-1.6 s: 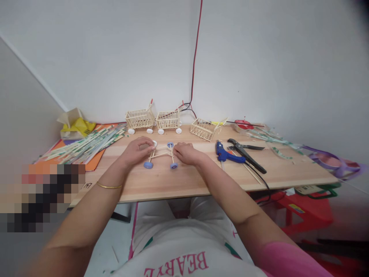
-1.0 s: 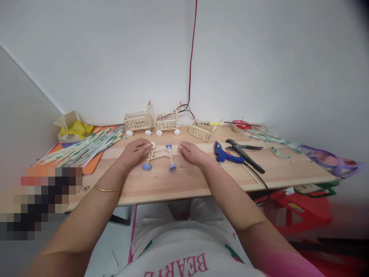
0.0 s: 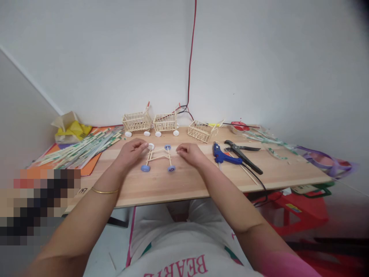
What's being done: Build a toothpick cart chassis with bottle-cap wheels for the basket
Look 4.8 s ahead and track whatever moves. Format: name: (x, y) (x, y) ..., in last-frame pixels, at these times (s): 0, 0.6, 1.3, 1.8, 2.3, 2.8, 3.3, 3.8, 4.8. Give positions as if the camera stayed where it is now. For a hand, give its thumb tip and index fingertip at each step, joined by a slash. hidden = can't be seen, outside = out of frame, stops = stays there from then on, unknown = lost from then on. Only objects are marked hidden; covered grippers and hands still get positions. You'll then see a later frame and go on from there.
left hand: (148, 144)/(149, 148) (151, 147)/(150, 149) (156, 160)/(156, 156) (156, 161)/(157, 158) (156, 160)/(157, 159) (156, 160)/(158, 158) (156, 161)/(159, 156) (157, 162)/(159, 152) (135, 136)/(136, 142)
right hand: (179, 153)/(177, 152) (187, 145)/(186, 147) (168, 159)/(171, 153) (166, 162)/(168, 154) (168, 161)/(169, 154) (168, 160)/(170, 153) (169, 161)/(170, 154) (169, 161)/(170, 153) (181, 159)/(183, 157)

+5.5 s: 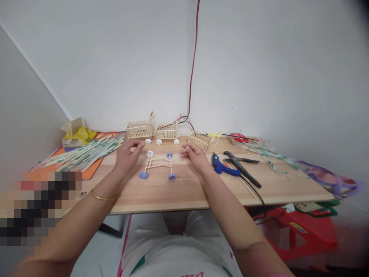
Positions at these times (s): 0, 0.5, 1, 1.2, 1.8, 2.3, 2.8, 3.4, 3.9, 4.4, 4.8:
left hand: (144, 144)/(144, 146) (183, 148)/(182, 152) (181, 148)/(179, 151) (184, 150)/(185, 151) (181, 148)/(182, 143) (183, 153)/(186, 145) (181, 148)/(184, 144) (181, 148)/(185, 144) (186, 153)/(186, 157) (182, 146)/(177, 151) (183, 146)/(180, 153)
right hand: (186, 146)/(183, 147) (188, 144)/(183, 142) (195, 140)/(186, 142) (197, 138)/(186, 142) (183, 151)/(179, 154) (184, 149)/(188, 159) (185, 149)/(183, 152) (188, 147)/(186, 153) (188, 147)/(189, 156) (185, 151)/(181, 157) (201, 139)/(189, 154)

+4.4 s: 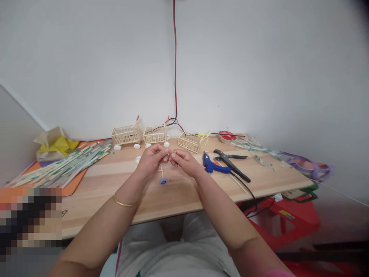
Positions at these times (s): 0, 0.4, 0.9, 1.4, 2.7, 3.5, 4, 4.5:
left hand: (170, 150)/(165, 155) (171, 150)/(168, 158) (175, 156)/(177, 157) (178, 159)/(177, 160) (174, 156)/(170, 163) unknown
right hand: (173, 154)/(171, 161) (189, 141)/(178, 158) (195, 139)/(184, 154) (203, 138)/(192, 149) (225, 130)/(216, 138) (356, 132)/(327, 151) (203, 177)/(202, 176) (180, 195)/(180, 196)

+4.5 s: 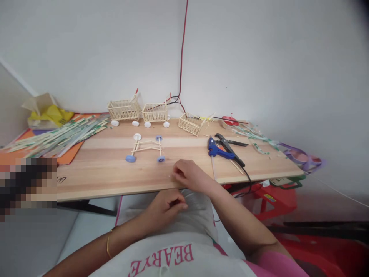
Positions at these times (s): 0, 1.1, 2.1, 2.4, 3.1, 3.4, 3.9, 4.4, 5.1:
left hand: (185, 205)/(182, 211) (164, 193)/(165, 194) (165, 177)/(163, 180) (171, 193)/(170, 199) (180, 209)/(173, 217) (187, 216)/(180, 216) (157, 143)/(157, 144) (150, 143)/(145, 141) (151, 150)/(148, 149)
right hand: (176, 173)/(176, 174) (186, 167)/(183, 167) (174, 178)/(175, 180) (176, 194)/(176, 197) (177, 207)/(182, 213) (178, 184)/(177, 185) (168, 122)/(168, 131) (164, 132)/(161, 136) (156, 152)/(156, 150)

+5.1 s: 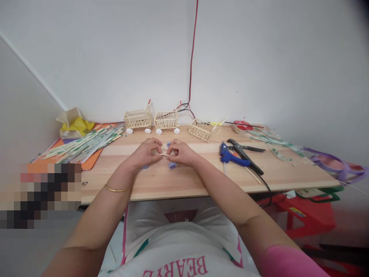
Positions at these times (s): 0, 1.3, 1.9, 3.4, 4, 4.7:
left hand: (163, 156)/(160, 155) (164, 155)/(160, 152) (165, 156)/(162, 152) (165, 156)/(164, 150) (162, 155)/(161, 148) (144, 135)/(140, 142)
right hand: (168, 158)/(168, 156) (168, 152)/(170, 151) (169, 151)/(169, 151) (169, 150)/(170, 151) (168, 151)/(169, 151) (174, 141)/(176, 147)

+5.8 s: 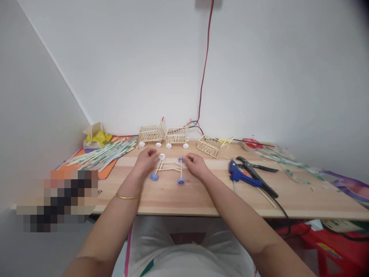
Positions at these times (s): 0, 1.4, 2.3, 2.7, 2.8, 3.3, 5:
left hand: (162, 154)/(158, 154) (164, 174)/(166, 163) (165, 156)/(162, 155) (154, 146)/(152, 156) (154, 146)/(152, 156) (149, 146)/(150, 152) (147, 146)/(143, 154)
right hand: (183, 158)/(185, 163) (180, 174)/(180, 167) (181, 164)/(182, 162) (186, 156)/(187, 162) (185, 157)/(186, 162) (189, 153)/(190, 160) unknown

